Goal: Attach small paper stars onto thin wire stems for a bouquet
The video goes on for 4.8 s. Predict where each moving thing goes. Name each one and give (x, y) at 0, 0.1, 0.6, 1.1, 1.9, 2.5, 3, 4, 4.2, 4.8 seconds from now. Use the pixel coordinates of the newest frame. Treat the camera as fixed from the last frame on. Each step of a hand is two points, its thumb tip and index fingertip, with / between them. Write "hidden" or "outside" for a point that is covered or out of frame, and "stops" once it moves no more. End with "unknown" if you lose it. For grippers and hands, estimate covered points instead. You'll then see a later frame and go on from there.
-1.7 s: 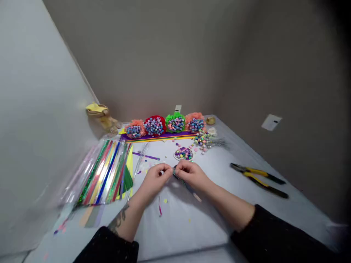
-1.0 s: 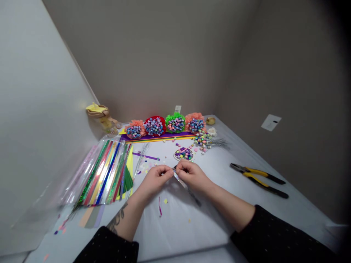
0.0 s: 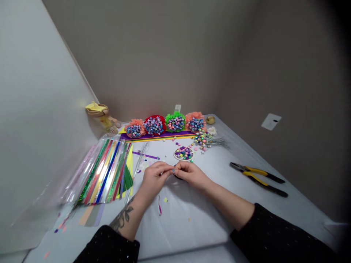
gray-blue paper strip with folded end: (174, 172) (174, 171) (174, 171) (174, 170) (174, 170) (166, 167) (163, 173) (173, 170) stops
left hand: (172, 171)/(176, 170) (172, 171)/(175, 170) (172, 171)/(173, 174) stops

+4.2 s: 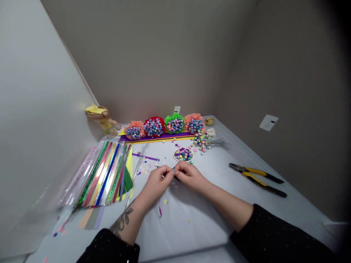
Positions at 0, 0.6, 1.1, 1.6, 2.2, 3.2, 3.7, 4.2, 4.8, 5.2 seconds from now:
gray-blue paper strip with folded end: (172, 170) (172, 171) (179, 174) hidden hidden (180, 195) stops
bundle of thin wire stems: (71, 215) (71, 215) (71, 215) (71, 215) (74, 214) (75, 239) (77, 230) (84, 227) (57, 245) (79, 254)
clear pack of shiny paper strips: (99, 173) (99, 173) (99, 173) (99, 173) (99, 173) (91, 188) (97, 171) (98, 176) stops
bunch of multicolored paper strips: (126, 180) (126, 180) (126, 180) (126, 180) (126, 180) (126, 180) (126, 180) (126, 180) (112, 207) (119, 206)
left hand: (173, 173)/(172, 178) (171, 174)/(173, 177) (162, 181)/(165, 185) (71, 220)/(66, 216) (73, 214)/(76, 214) (68, 248)/(73, 252) outside (61, 251)/(58, 244) (57, 250)/(62, 258) (75, 246)/(82, 255)
right hand: (176, 172)/(178, 176) (175, 173)/(178, 176) (176, 173)/(180, 177) (170, 193)/(167, 187) (169, 189)/(166, 187) outside/(72, 232) (99, 192)/(97, 192) (101, 204)/(101, 201) (87, 221)/(88, 238) (86, 235)/(88, 240)

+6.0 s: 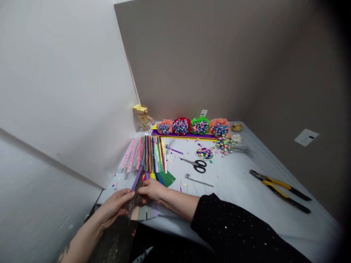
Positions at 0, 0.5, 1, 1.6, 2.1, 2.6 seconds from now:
bundle of thin wire stems: (135, 195) (136, 194) (137, 194) (136, 199) (138, 201) (138, 202)
left hand: (138, 194)/(138, 198) (137, 198)/(136, 199) (137, 197)/(137, 199) (140, 204)/(135, 212) (145, 208)/(141, 214) (144, 205)/(142, 212)

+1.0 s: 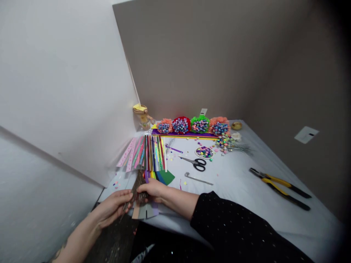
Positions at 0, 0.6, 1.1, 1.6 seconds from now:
bundle of thin wire stems: (137, 193) (136, 197) (138, 200) (138, 200)
left hand: (136, 196)/(136, 197) (140, 202)/(135, 210) (145, 206)/(141, 212) (143, 203)/(142, 210)

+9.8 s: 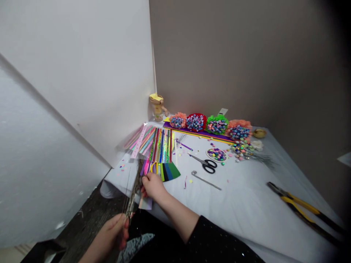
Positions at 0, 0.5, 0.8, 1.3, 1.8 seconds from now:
left hand: (131, 212)/(128, 225) (132, 210)/(126, 226) (131, 209)/(120, 223) (137, 196)/(141, 199) (138, 198)/(133, 211)

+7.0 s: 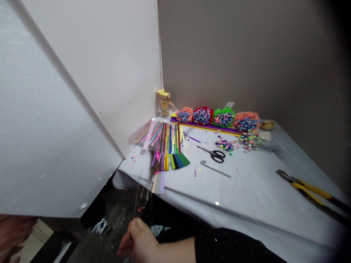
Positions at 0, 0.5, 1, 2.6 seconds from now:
bundle of thin wire stems: (141, 205) (147, 183) (152, 165) (158, 144)

